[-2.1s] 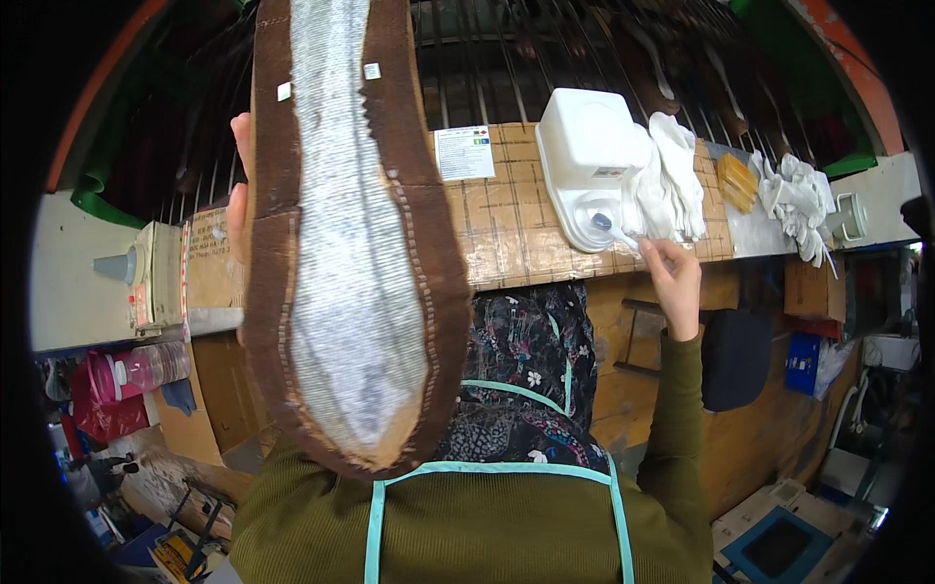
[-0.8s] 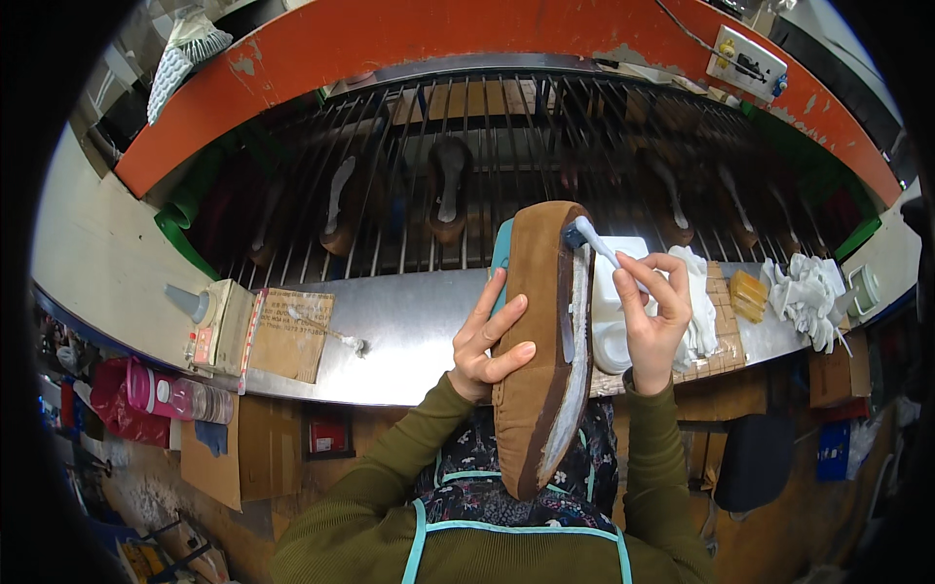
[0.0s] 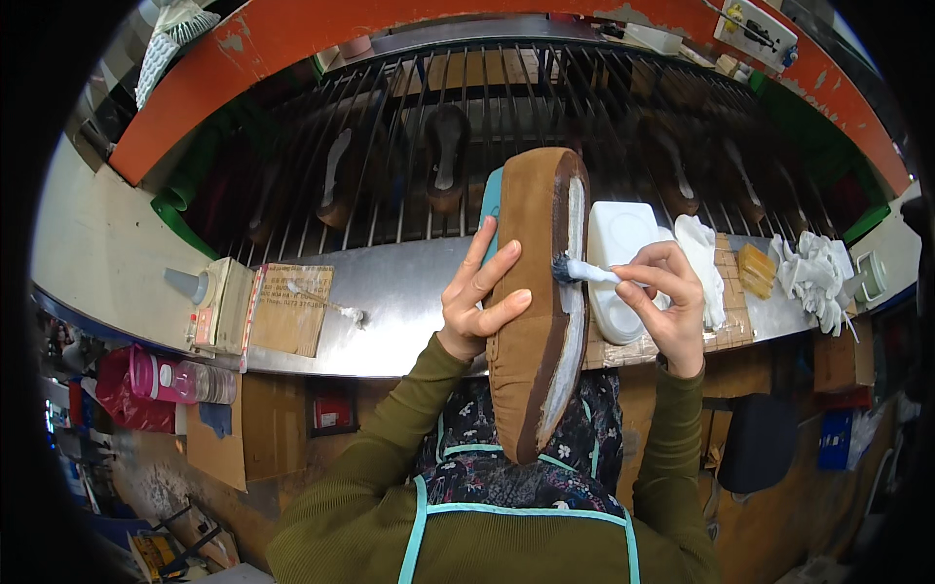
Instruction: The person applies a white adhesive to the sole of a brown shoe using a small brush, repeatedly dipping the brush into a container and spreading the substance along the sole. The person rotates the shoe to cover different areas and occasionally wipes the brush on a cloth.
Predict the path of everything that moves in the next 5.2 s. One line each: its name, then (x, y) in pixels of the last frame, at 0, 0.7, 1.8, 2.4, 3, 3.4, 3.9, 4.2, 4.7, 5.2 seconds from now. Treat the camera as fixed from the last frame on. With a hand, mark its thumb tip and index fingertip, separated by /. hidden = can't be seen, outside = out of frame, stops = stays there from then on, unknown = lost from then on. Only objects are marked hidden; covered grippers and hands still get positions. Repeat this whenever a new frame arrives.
brown suede shoe on a teal last: (536, 299) (526, 278) (508, 276) (509, 281) (507, 274) (514, 263) (540, 249) (549, 252) (549, 290) (580, 350)
small white-handled glue brush: (602, 274) (595, 304) (580, 300) (580, 369) (576, 302) (594, 338) (614, 308) (608, 277) (567, 243) (609, 304)
left hand: (531, 294)/(527, 292) (521, 275)/(518, 276) (510, 277)/(507, 273) (509, 268)/(501, 240) (509, 269)/(505, 243) (500, 253)/(504, 217) (528, 242)/(516, 191) (544, 266)/(526, 194) (544, 387)/(573, 297) (556, 438)/(594, 398)
right hand: (618, 287)/(617, 268) (603, 329)/(603, 313) (596, 317)/(599, 299) (587, 387)/(590, 370) (591, 321)/(594, 304) (603, 350)/(606, 331) (618, 325)/(620, 306) (607, 295)/(609, 271) (572, 259)/(567, 232) (612, 299)/(609, 279)

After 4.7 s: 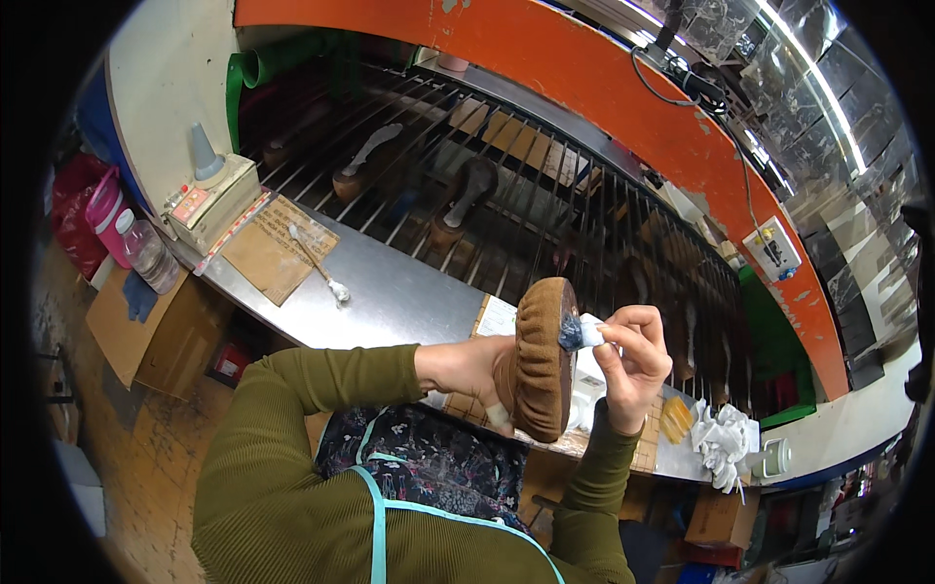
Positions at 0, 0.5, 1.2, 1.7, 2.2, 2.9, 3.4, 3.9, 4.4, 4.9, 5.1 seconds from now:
brown suede shoe on a teal last: (541, 361) (536, 418) (467, 347) (476, 345) (536, 363) (527, 375) (530, 374) (529, 377) (513, 388) (496, 378) (493, 378)
small white-handled glue brush: (590, 333) (584, 390) (581, 424) (583, 444) (592, 387) (602, 322) (583, 361) (572, 383) (547, 405) (528, 404) (535, 386)
left hand: (504, 433)/(553, 375) (493, 480)/(529, 461) (420, 307)/(482, 285) (445, 295)/(488, 314) (520, 364)/(536, 344) (508, 402)/(522, 343) (525, 375)/(537, 341) (541, 346)/(546, 343) (509, 346)/(529, 359) (498, 351)/(504, 339) (496, 353)/(501, 338)
right hand: (587, 345)/(595, 326) (586, 387)/(593, 372) (590, 433)/(592, 431) (590, 442)/(579, 446) (595, 405)/(607, 394) (603, 342)/(611, 332) (587, 372)/(595, 361) (577, 395)/(587, 382) (554, 419)/(556, 411) (532, 420)/(537, 412) (541, 403)/(549, 395)

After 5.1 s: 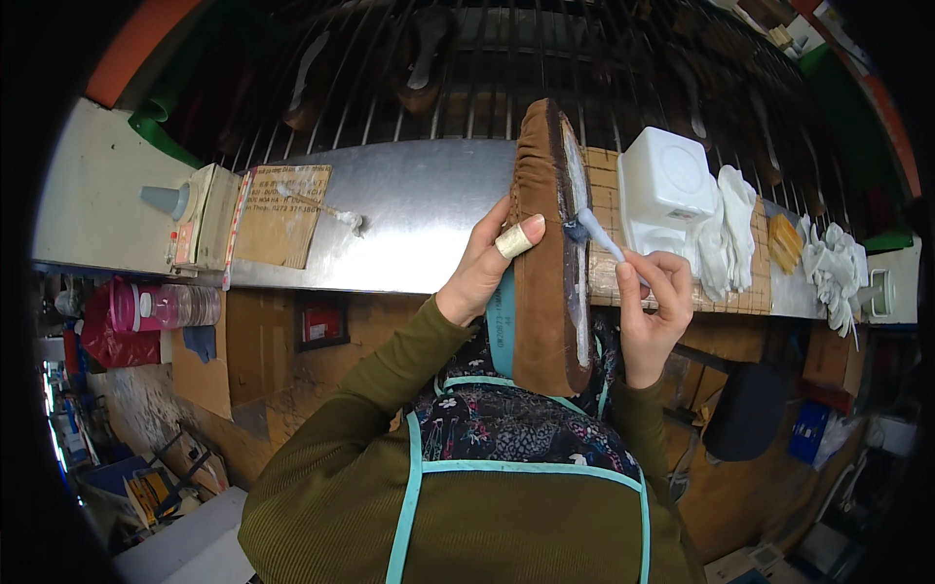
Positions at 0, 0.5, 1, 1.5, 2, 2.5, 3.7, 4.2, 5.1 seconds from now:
brown suede shoe on a teal last: (549, 248) (547, 239) (543, 225) (551, 234) (535, 239) (546, 236) (533, 341) (540, 358) (534, 178)
small white-handled glue brush: (606, 242) (607, 251) (606, 294) (616, 270) (612, 288) (626, 296) (550, 277) (554, 272) (569, 296)
left hand: (537, 220)/(545, 191) (538, 204)/(550, 180) (540, 172)/(551, 166) (540, 159)/(564, 174) (528, 169)/(550, 182) (541, 156)/(567, 176) (558, 348)/(584, 358) (539, 342)/(580, 366) (470, 131)/(544, 134)
right hand: (620, 265)/(628, 251) (622, 266)/(623, 251) (616, 305)/(618, 289) (629, 298)/(629, 282) (624, 306)/(630, 290) (635, 308)/(641, 290) (554, 273)/(544, 250) (567, 271)/(559, 248) (592, 310)/(597, 294)

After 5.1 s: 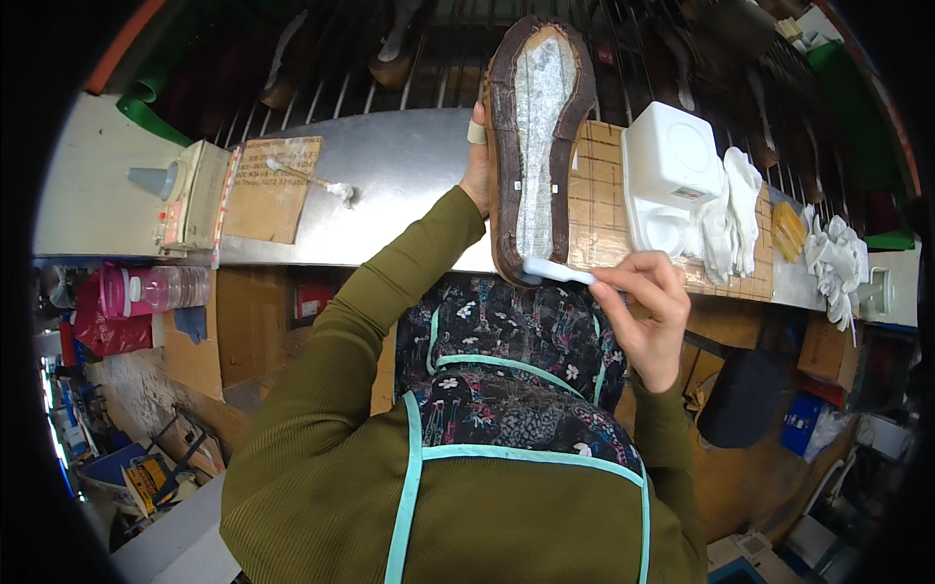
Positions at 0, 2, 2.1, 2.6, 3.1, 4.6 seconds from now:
brown suede shoe on a teal last: (535, 150) (551, 180) (546, 178) (539, 171) (550, 181) hidden
small white-handled glue brush: (570, 274) (633, 74) (605, 117) (610, 141) (582, 135) (695, 278)
left hand: (469, 99)/(546, 105) (489, 136)/(562, 132) (486, 130)/(559, 130) (481, 121)/(556, 121) (497, 126)/(558, 130) unknown
right hand: (594, 290)/(600, 273) (647, 116)/(659, 100) (630, 153)/(639, 132) (637, 166)/(644, 148) (608, 163)/(617, 147) (733, 170)/(745, 167)

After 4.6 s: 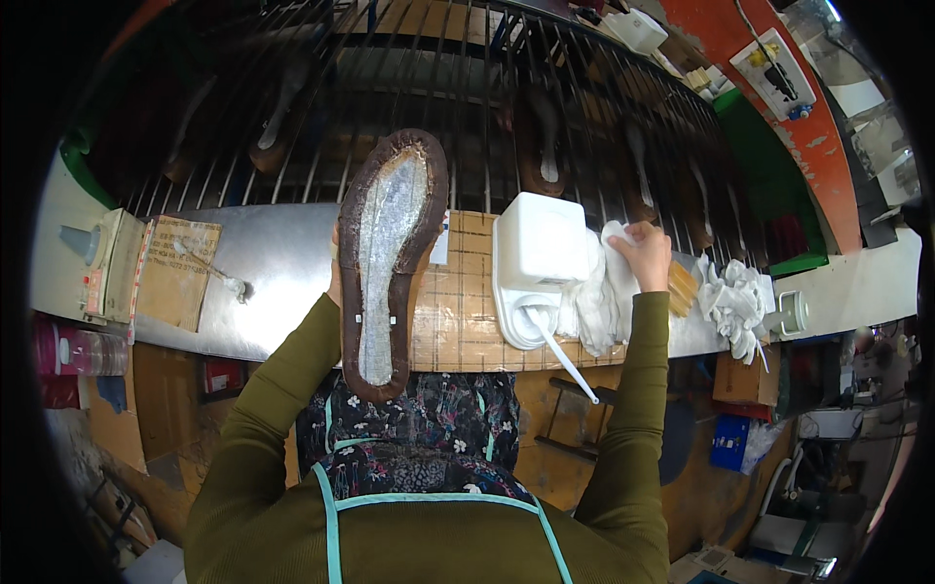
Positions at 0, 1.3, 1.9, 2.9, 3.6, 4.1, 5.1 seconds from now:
thin white sole-shaped filler pad: (619, 263) (419, 292) (412, 254) (421, 257) (417, 260) (409, 245) (404, 246)
right hand: (616, 238)/(629, 232) (433, 224)/(438, 212) (428, 172)/(444, 165) (415, 338)/(426, 341) (398, 328)/(413, 291) (542, 349)/(553, 328) (572, 356)/(571, 355)

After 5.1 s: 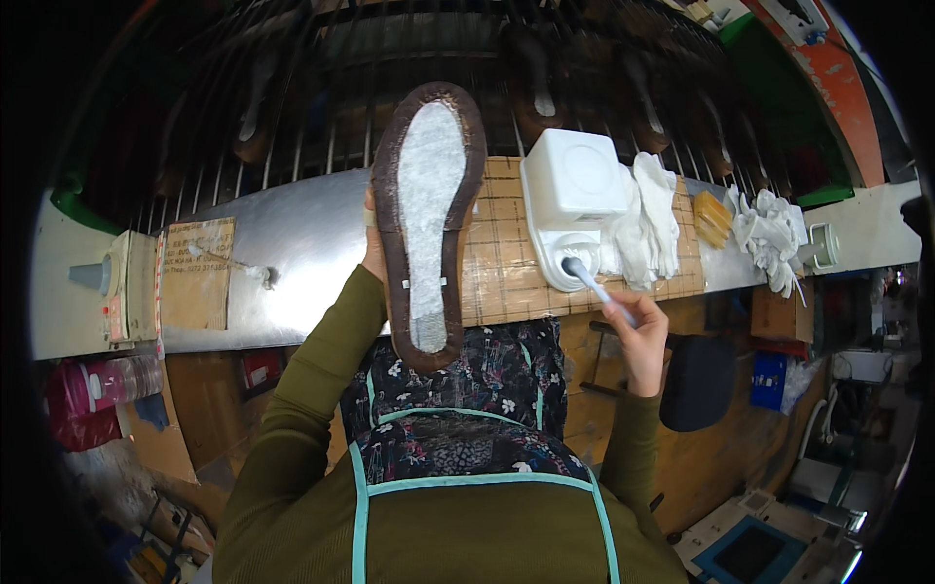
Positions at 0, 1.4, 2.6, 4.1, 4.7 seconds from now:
brown suede shoe on a teal last: (427, 223) (434, 230) (393, 185) (357, 69) (357, 69)
small white-handled glue brush: (600, 292) (485, 329) (602, 282) (608, 306) (605, 294)
thin white sole-shaped filler pad: (427, 204) (435, 211) (396, 153) (356, 54) (356, 54)
brown suede shoe with a stitched white underside: (536, 82) (536, 82) (536, 82) (531, 92) (398, 253)
left hand: (364, 189)/(429, 181) (369, 182)/(441, 173) (357, 171)/(403, 162) (458, 222)/(504, 218) (372, 341)/(433, 248)
right hand: (615, 298)/(614, 297) (508, 323)/(513, 308) (613, 300)/(618, 293) (504, 112)/(537, 72) (479, 337)/(456, 131)

